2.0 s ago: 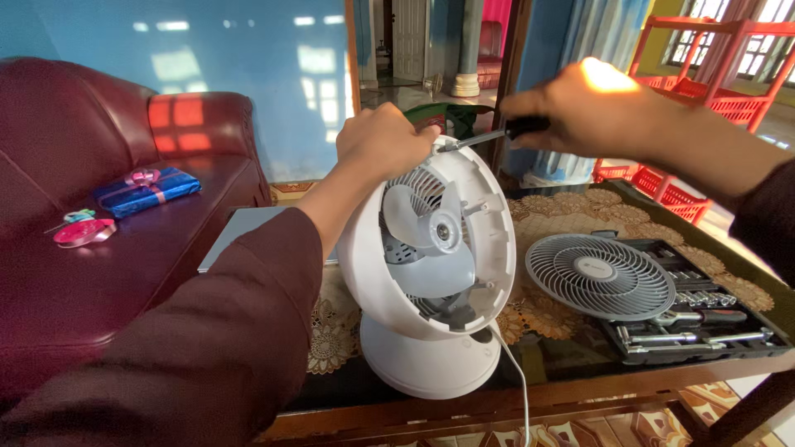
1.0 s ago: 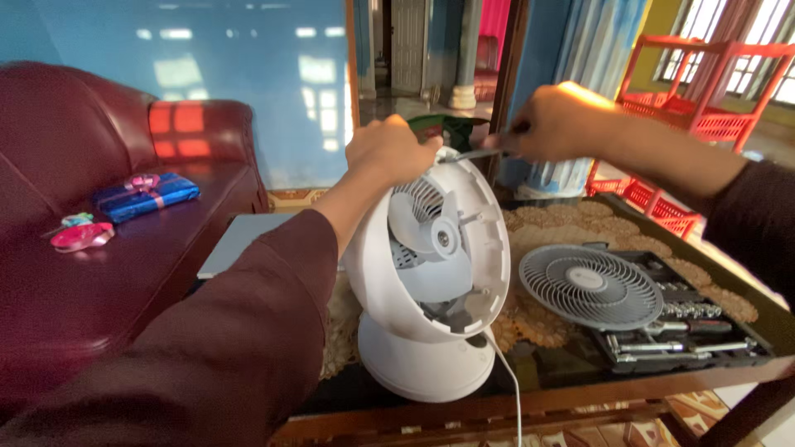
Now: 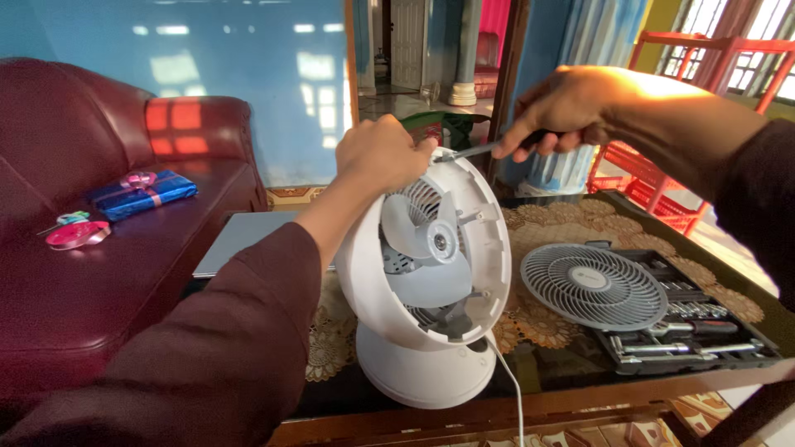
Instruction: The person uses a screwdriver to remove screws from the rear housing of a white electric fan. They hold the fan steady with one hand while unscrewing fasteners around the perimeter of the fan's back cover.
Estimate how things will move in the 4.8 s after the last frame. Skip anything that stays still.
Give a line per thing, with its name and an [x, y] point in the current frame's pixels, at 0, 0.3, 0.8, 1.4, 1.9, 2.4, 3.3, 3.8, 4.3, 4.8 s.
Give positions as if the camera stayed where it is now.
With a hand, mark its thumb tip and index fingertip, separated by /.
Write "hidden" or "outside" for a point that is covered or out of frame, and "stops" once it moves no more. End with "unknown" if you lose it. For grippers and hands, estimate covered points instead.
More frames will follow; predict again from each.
white electric fan: [424, 267] [424, 266] [421, 266] [432, 271] [431, 262] [420, 260] [436, 285] stops
black-handled screwdriver: [509, 143] [510, 151] [555, 211] [615, 331] [549, 297] [549, 302] [539, 219] [530, 256] [523, 271] [466, 235]
left hand: [434, 144]/[410, 154] [435, 143]/[411, 155] [435, 148]/[415, 157] [418, 186]/[398, 163] [393, 255]/[353, 256] [331, 222]/[324, 237] [437, 244]/[427, 218] [433, 267]/[442, 264] [423, 266]/[437, 271] [353, 229]/[324, 194]
right hand: [508, 148]/[520, 148] [490, 153]/[485, 151] [548, 204]/[561, 233] [606, 323]/[599, 333] [527, 307]/[547, 304] [533, 312]/[550, 308] [485, 213]/[477, 204] [464, 267]/[465, 242] [465, 265]/[449, 267] [420, 225]/[422, 227]

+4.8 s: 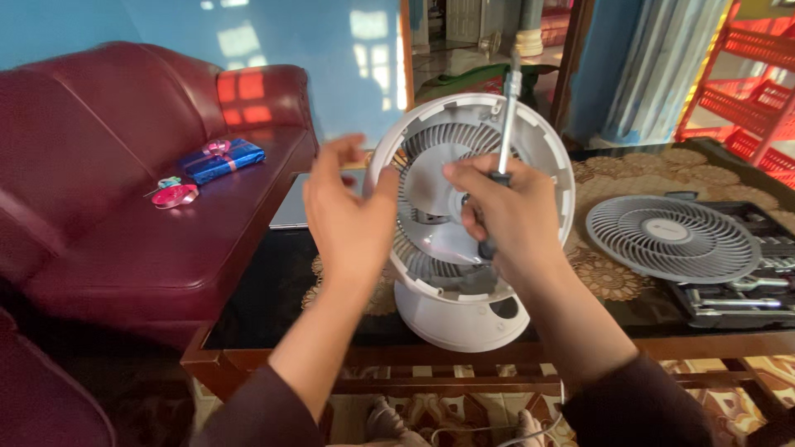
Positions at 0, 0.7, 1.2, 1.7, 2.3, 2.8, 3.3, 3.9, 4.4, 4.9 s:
black-handled screwdriver: [499, 179] [440, 145] [436, 136] [434, 139] [429, 134] [430, 132] [432, 130] [434, 134] [440, 136] [441, 135]
left hand: [388, 176]/[360, 144] [386, 140]/[386, 131] stops
right hand: [452, 170]/[455, 173] [402, 136]/[410, 142] [402, 125]/[406, 130] [398, 126]/[404, 132] [396, 121]/[399, 132] [394, 123]/[394, 132] [399, 127]/[397, 132] [401, 129]/[403, 131] stops

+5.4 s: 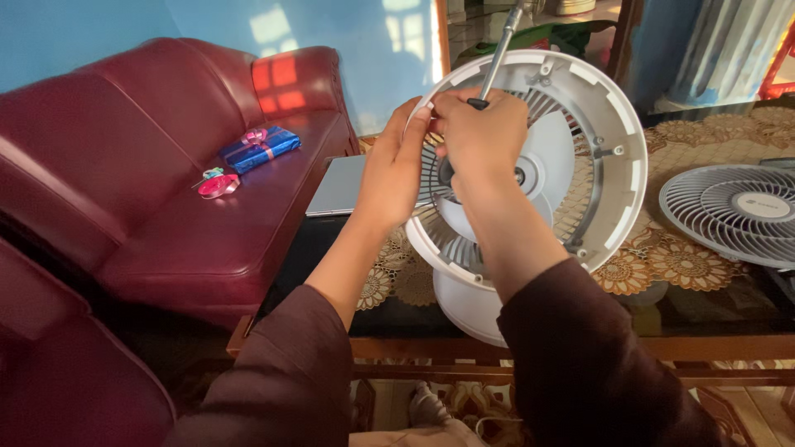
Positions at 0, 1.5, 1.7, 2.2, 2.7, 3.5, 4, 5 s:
black-handled screwdriver: [478, 104] [482, 110] [503, 120] [534, 109] [502, 82] [483, 76] [466, 69] [532, 80]
left hand: [421, 112]/[427, 97] [414, 109]/[421, 102] [412, 107]/[418, 102] [416, 113]/[416, 113] stops
right hand: [441, 95]/[445, 98] [449, 93]/[445, 104] [467, 105]/[462, 132] [534, 135]/[525, 100] [506, 111]/[506, 69] [496, 101]/[485, 68] [496, 74]/[472, 56] [525, 106]/[545, 69]

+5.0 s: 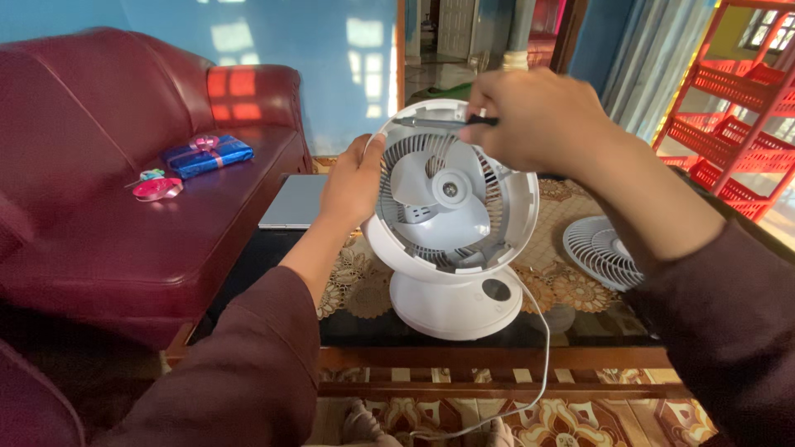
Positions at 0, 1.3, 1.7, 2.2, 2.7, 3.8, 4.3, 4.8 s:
white electric fan: [451, 216] [453, 226] [447, 214] [431, 198] [432, 155] [341, 204] [422, 208] [446, 221]
black-handled screwdriver: [472, 123] [544, 284] [551, 224] [527, 180] [535, 167] [458, 285] [567, 226] [575, 232]
left hand: [378, 138]/[375, 136] [398, 215]/[380, 215] [380, 239]/[382, 222] [388, 258]/[379, 240] [360, 156]/[361, 155] [258, 197]/[282, 199] [350, 208]/[355, 213] [382, 221]/[372, 209]
right hand: [466, 141]/[482, 116] [523, 262]/[518, 267] [528, 226]/[529, 235] [511, 185]/[513, 187] [502, 160]/[498, 171] [440, 300]/[449, 310] [547, 216]/[549, 216] [552, 223]/[552, 224]

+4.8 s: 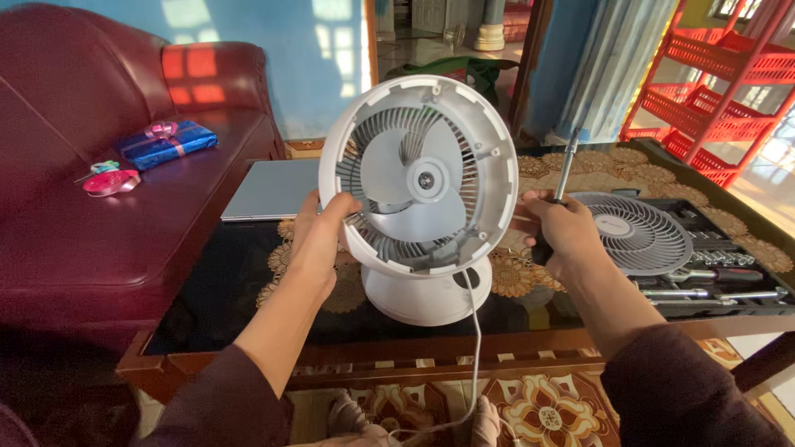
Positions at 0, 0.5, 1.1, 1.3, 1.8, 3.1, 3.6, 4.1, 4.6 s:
black-handled screwdriver: [554, 205] [583, 199] [544, 176] [535, 183] [517, 216] [487, 258] [489, 257] [492, 269] [496, 283]
small metal screw: hidden hidden [486, 146] [465, 134] [419, 109] [417, 164] [417, 170] [431, 182] [431, 189]
left hand: [352, 203]/[342, 190] [360, 196]/[342, 187] [467, 143]/[478, 144] [455, 153]/[465, 156] [399, 107]/[410, 111] [410, 156]/[419, 165] [407, 170]/[417, 167] [421, 186]/[432, 188] [420, 192]/[430, 197]
right hand: [532, 196]/[531, 198] [556, 185]/[555, 187] [504, 149]/[490, 149] [494, 163]/[477, 163] [485, 210]/[496, 211] [476, 276]/[494, 248] [476, 270]/[490, 251] [481, 288]/[496, 272] [482, 295]/[498, 273]

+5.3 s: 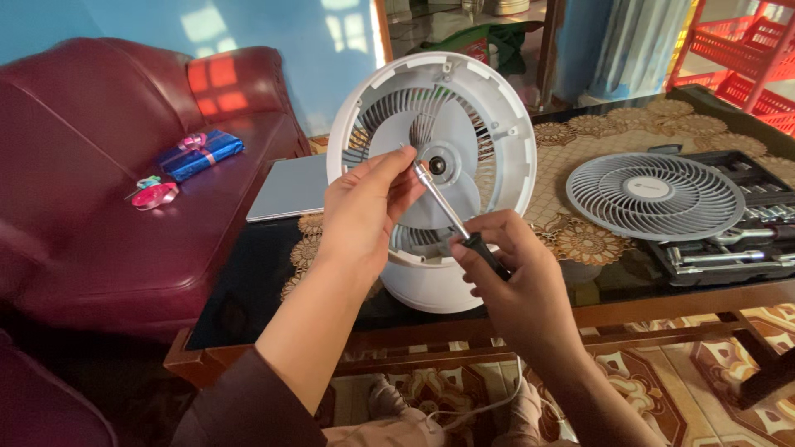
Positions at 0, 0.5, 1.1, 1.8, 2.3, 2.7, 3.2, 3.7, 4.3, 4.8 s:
black-handled screwdriver: [472, 242] [451, 204] [433, 141] [420, 132] [409, 128] [403, 123] [405, 114] [406, 111] [403, 98] [398, 78]
small metal screw: [414, 159] [383, 125] [368, 99] [354, 97] [350, 96] hidden hidden hidden hidden hidden
left hand: [404, 153]/[411, 157] [378, 118]/[387, 123] [357, 98]/[372, 96] [347, 98]/[361, 93] [345, 96]/[358, 91] [350, 105]/[360, 87] [347, 104]/[359, 92] [343, 101]/[353, 92] stops
right hand: [455, 251]/[466, 238] [436, 214]/[448, 198] [431, 151]/[436, 133] [415, 141]/[415, 112] [415, 140]/[413, 112] [412, 130]/[428, 73] [409, 118]/[427, 88] [415, 116]/[433, 96] [417, 105]/[441, 94] [414, 83]/[419, 59]

